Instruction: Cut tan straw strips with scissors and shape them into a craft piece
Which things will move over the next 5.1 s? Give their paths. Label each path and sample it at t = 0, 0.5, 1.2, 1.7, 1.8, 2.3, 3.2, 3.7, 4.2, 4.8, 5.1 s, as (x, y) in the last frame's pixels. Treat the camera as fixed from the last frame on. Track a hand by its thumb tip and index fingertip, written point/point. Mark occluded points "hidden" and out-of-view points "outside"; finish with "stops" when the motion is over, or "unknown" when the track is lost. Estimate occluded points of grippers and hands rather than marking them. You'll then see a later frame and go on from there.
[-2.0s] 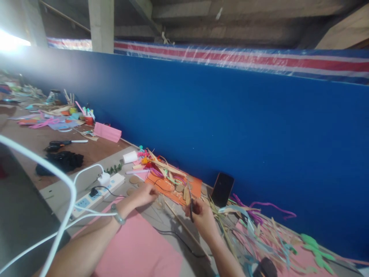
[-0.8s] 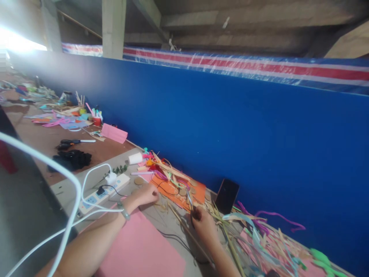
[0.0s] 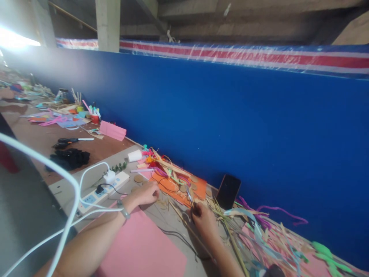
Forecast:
black-handled scissors: (192, 204) (193, 203) (191, 208) (189, 210) (189, 210) (187, 211) (189, 216) stops
left hand: (154, 197)/(157, 200) (156, 195)/(160, 196) (155, 198)/(157, 201) (157, 197)/(161, 197) (157, 197)/(161, 196) (160, 196)/(160, 200) (156, 194)/(159, 193) (153, 192)/(160, 193) (155, 193)/(160, 194) (161, 197)/(164, 200) (168, 202)/(167, 203)
right hand: (192, 209)/(195, 214) (193, 209)/(196, 213) (193, 219)/(194, 218) (194, 221)/(193, 220) (195, 221)/(194, 221) (194, 223)/(193, 221) (198, 227)/(196, 225) stops

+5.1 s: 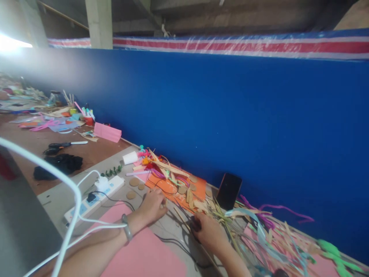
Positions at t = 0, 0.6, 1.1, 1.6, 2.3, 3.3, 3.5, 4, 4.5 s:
black-handled scissors: (190, 220) (195, 211) (196, 212) (197, 210) (184, 216) (183, 218) stops
tan straw strip: (182, 222) (188, 227) (187, 227) (185, 223) (179, 216) (175, 209) (175, 209) (180, 215) (180, 214)
left hand: (165, 207)/(165, 207) (174, 214)/(172, 215) (176, 211)/(174, 209) (183, 216)/(180, 218) (172, 201)/(170, 202) (172, 208)/(172, 207) stops
right hand: (199, 229)/(198, 228) (185, 219)/(189, 215) (184, 216)/(191, 216) (180, 213)/(190, 217) (183, 227)/(190, 225) (180, 234)/(192, 232) (183, 232)/(192, 232) (194, 229)/(194, 229) (192, 230)/(194, 228)

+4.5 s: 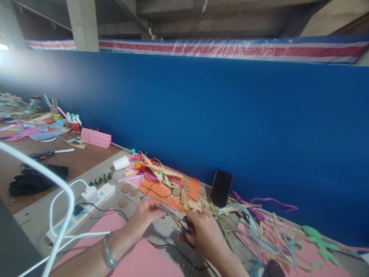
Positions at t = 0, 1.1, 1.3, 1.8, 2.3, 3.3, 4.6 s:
black-handled scissors: (179, 221) (192, 213) (193, 212) (186, 219) (178, 222) (175, 223) (184, 223)
tan straw strip: (174, 217) (175, 219) (178, 224) (174, 225) (169, 214) (167, 215) (172, 218)
left hand: (168, 213)/(167, 211) (170, 212)/(174, 219) (173, 219)/(173, 227) (173, 231)/(171, 234) (165, 206)/(163, 210) (164, 209)/(165, 211) (164, 207)/(162, 208)
right hand: (187, 231)/(189, 229) (175, 218)/(182, 217) (176, 217)/(184, 216) (175, 225)/(180, 223) (175, 236)/(183, 232) (169, 236)/(185, 235) (174, 229)/(188, 229)

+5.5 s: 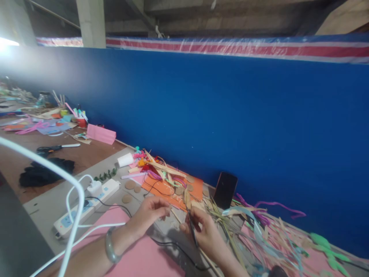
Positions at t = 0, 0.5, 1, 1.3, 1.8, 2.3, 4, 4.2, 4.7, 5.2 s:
black-handled scissors: (191, 222) (184, 220) (183, 222) (183, 222) (182, 222) (182, 224) (188, 217) (187, 217) (189, 217) (187, 219)
tan straw strip: (176, 218) (174, 215) (171, 214) (171, 214) (171, 213) (170, 215) (180, 226) (179, 226) (176, 217) (176, 215)
left hand: (171, 210)/(170, 210) (169, 213)/(169, 212) (170, 219)/(172, 216) (171, 220)/(174, 217) (171, 220)/(176, 215) (171, 221)/(174, 218) (175, 232)/(179, 228) (175, 231)/(177, 227) (174, 214)/(171, 218) (173, 212)/(172, 216)
right hand: (181, 224)/(190, 228) (190, 234)/(197, 234) (196, 232)/(197, 231) (198, 232)/(197, 230) (196, 231)/(198, 231) (195, 231)/(198, 232) (182, 226)/(185, 228) (183, 228)/(183, 228) (178, 222)/(186, 220) (175, 226)/(183, 225)

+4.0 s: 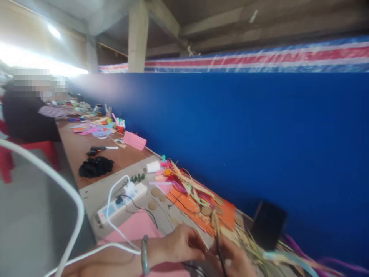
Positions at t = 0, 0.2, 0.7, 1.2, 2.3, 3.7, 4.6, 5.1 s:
black-handled scissors: (219, 246) (218, 247) (221, 248) (218, 249) (204, 249) (204, 244) stops
tan straw strip: (209, 255) (208, 254) (205, 242) (205, 240) (199, 231) (196, 226) stops
left hand: (203, 260)/(206, 256) (202, 258)/(204, 255) (202, 237)/(199, 241) (202, 235)/(200, 240) (197, 231)/(196, 233) (194, 226)/(194, 229) (196, 227)/(196, 232) (198, 227)/(198, 231)
right hand: (212, 256)/(215, 259) (212, 258)/(212, 258) (208, 249)/(217, 250) (204, 253)/(213, 254) (200, 263)/(213, 265) (199, 257)/(213, 263) (201, 255)/(214, 264) (202, 253)/(213, 262)

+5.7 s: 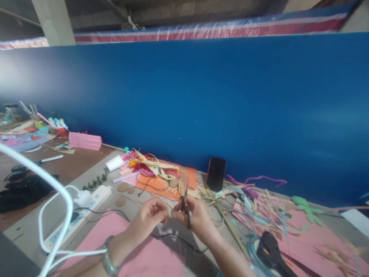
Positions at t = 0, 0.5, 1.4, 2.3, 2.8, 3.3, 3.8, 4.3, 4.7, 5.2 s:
black-handled scissors: (186, 205) (184, 205) (187, 203) (175, 213) (175, 213) (184, 208) (184, 208) (186, 203) (186, 203) (176, 212)
tan straw strip: (169, 211) (171, 213) (165, 205) (158, 202) (158, 202) (168, 219) (171, 217) (168, 211) (169, 212) (157, 201)
left hand: (169, 210)/(167, 214) (170, 217)/(170, 212) (167, 207)/(166, 212) (161, 206)/(162, 207) (161, 206)/(163, 206) (169, 227)/(164, 222) (172, 235)/(168, 234) (168, 211)/(165, 215) (171, 212)/(168, 217) (160, 204)/(159, 207)
right hand: (172, 212)/(179, 210) (174, 215)/(177, 211) (174, 209)/(181, 209) (172, 236)/(183, 225) (174, 226)/(187, 222) (169, 222)/(174, 214) (170, 220)/(173, 213) (171, 212)/(180, 211) (171, 209)/(179, 209) (175, 229)/(184, 220)

